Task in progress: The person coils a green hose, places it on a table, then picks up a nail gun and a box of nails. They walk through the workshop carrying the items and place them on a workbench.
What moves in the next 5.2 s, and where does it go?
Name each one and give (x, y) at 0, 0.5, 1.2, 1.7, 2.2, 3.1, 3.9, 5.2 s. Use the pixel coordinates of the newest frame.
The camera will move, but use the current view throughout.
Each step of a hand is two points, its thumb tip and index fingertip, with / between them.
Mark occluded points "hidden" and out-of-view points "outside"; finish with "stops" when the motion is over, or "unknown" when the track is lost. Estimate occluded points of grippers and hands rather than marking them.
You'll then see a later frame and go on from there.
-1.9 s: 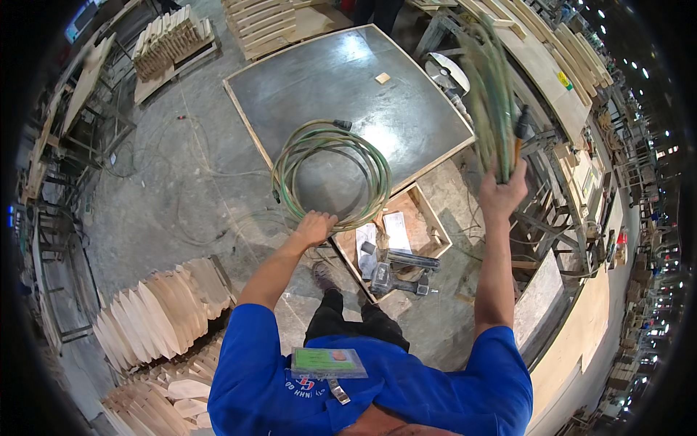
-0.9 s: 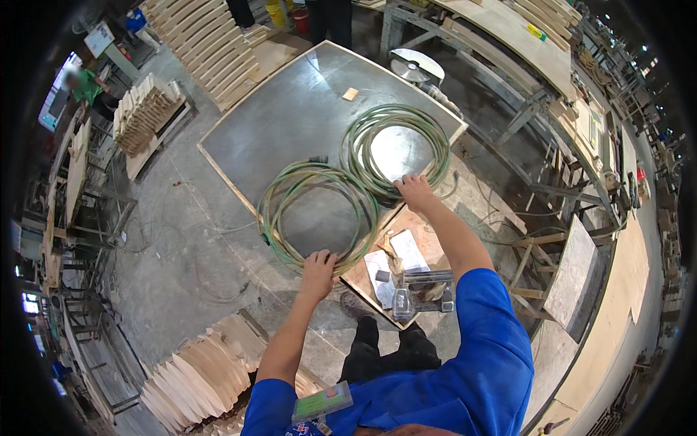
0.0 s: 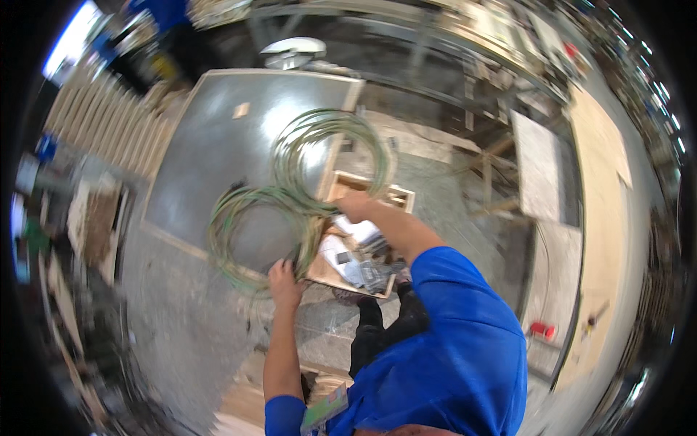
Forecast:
coiled olive-green air hose: (330, 161) (459, 146) (606, 249) (597, 252) (598, 253) (598, 253) hidden hidden
long translucent green air hose: hidden hidden hidden (454, 159) (454, 159) (484, 126) (434, 162) (483, 101)
left hand: (303, 280)/(289, 259) (300, 269)/(290, 254) (374, 322)/(354, 320) (438, 327)/(421, 325) (451, 306)/(437, 305) (465, 191)/(458, 196) (483, 161)/(477, 172) (512, 108)/(491, 98)
right hand: (350, 216)/(336, 208) (467, 210)/(467, 204) (590, 261)/(598, 257) (581, 266)/(595, 258) (556, 259)/(563, 249) (562, 110)/(558, 111) (559, 74)/(561, 71) (523, 41)/(527, 51)

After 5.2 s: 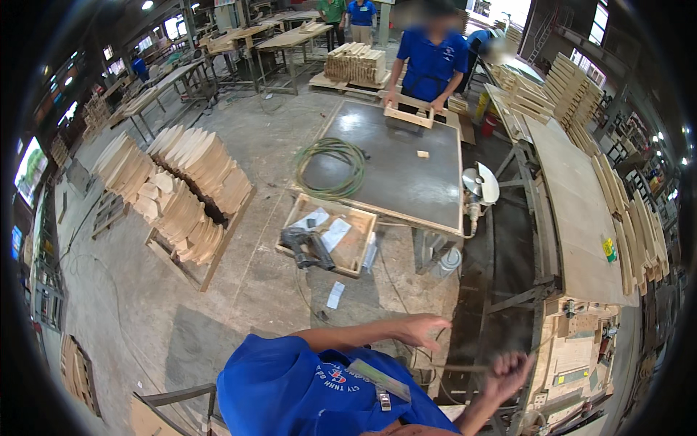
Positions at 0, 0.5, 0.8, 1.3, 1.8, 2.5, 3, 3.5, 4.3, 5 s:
long translucent green air hose: (463, 367) (419, 315) (327, 353) (225, 368) (211, 253) (172, 304) (69, 328) (86, 239) (161, 273) (185, 286)
left hand: (439, 348)/(447, 328) (269, 315)/(272, 311) (187, 323)/(188, 331) (116, 335)/(123, 347) (147, 315)/(154, 319) (121, 279)/(129, 281) unknown
right hand: (534, 356)/(522, 361) (610, 241)/(588, 240) (436, 236)/(434, 244) (289, 307)/(284, 306) (229, 305)/(232, 318) (154, 308)/(159, 314) (245, 308)/(252, 307) (136, 212)/(142, 219) (136, 299)/(127, 284) (147, 276)/(143, 272)

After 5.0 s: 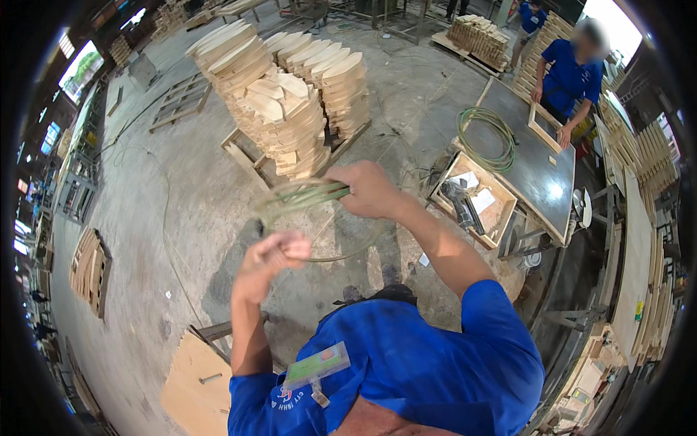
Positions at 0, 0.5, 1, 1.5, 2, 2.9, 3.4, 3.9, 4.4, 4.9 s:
long translucent green air hose: (321, 213) (260, 251) (101, 330) (152, 259) (245, 230) (296, 212) (213, 254) (107, 386) (177, 327) (217, 259)
left hand: (270, 237)/(281, 228) (230, 267)/(226, 258) (62, 354)/(60, 340) (121, 293)/(131, 292) (184, 238)/(199, 235) (318, 253)/(315, 244) (141, 262)/(156, 259) unknown
right hand: (335, 200)/(327, 192) (291, 219)/(285, 191) (389, 259)/(388, 256) (237, 222)/(240, 233) (289, 241)/(299, 263) (285, 212)/(287, 218) (325, 274)/(320, 251) (352, 269)/(355, 265) (241, 215)/(248, 205) (309, 176)/(308, 174)

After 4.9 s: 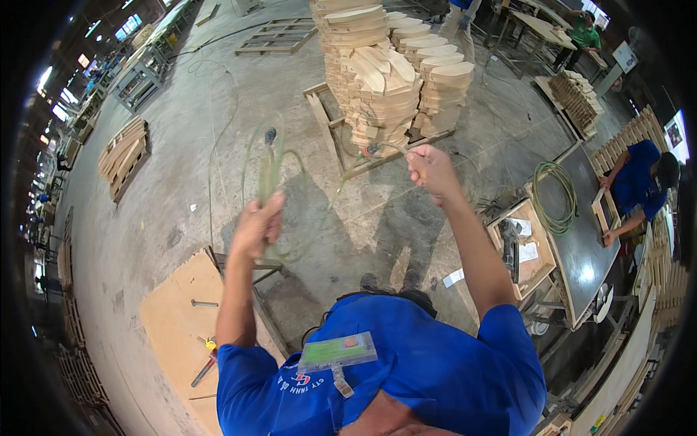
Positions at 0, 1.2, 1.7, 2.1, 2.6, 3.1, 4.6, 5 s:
long translucent green air hose: (281, 196) (111, 271) (224, 260) (378, 229) (364, 217) (134, 197) (188, 143) (210, 196)
left hand: (281, 195)/(277, 207) (60, 249)/(67, 258) (172, 246)/(166, 246) (314, 232)/(322, 213) (338, 152)/(341, 127) (80, 188)/(66, 191) (117, 142)/(117, 136) (166, 188)/(160, 183)
right hand: (405, 158)/(404, 155) (282, 274)/(294, 272) (381, 157)/(381, 160) (385, 126)/(377, 109) (361, 174)/(367, 169) (411, 303)/(416, 301) (427, 246)/(427, 242) (389, 208)/(387, 208)

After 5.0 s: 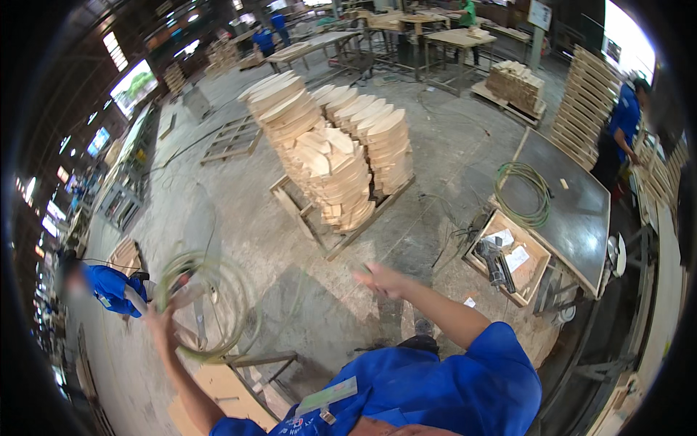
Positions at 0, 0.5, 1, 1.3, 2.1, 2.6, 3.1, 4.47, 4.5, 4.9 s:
long translucent green air hose: (205, 305) (327, 257) (181, 215) (85, 256) (241, 318) (242, 270) (147, 300) (331, 275) (324, 274) (200, 222)
left hand: (170, 303)/(164, 299) (300, 265)/(295, 259) (126, 241)/(133, 242) (61, 281)/(61, 271) (179, 256)/(166, 261) (177, 248)/(165, 232) (89, 298)/(76, 288) (306, 271)/(306, 269) (304, 269)/(303, 267) (171, 241)/(173, 237)
right hand: (356, 278)/(358, 278) (295, 312)/(299, 302) (426, 317)/(425, 313) (429, 314)/(429, 311) (236, 197)/(240, 196) (364, 255)/(367, 253) (297, 341)/(306, 346) (325, 336)/(329, 327) (326, 341)/(330, 331) (431, 333)/(433, 329)

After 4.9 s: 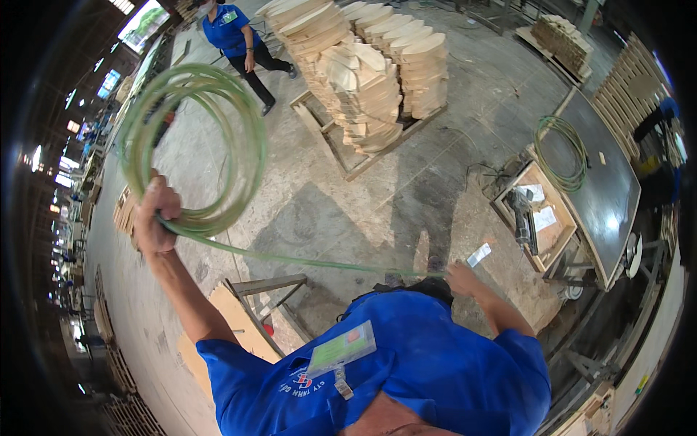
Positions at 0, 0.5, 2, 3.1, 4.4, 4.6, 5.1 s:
long translucent green air hose: (194, 150) (178, 181) (212, 144) (416, 250) (441, 224) (453, 205) (436, 194)
left hand: (155, 181)/(158, 175) (151, 235)/(145, 222) (153, 215)/(148, 191) (376, 228)/(380, 208) (418, 217)/(418, 208) (439, 208)/(433, 200) (397, 143)/(410, 147)
right hand: (445, 279)/(447, 274) (437, 220)/(442, 224) (470, 275)/(474, 282) (415, 194)/(394, 201) (541, 184)/(537, 184) (421, 230)/(427, 232) (390, 274)/(394, 266)

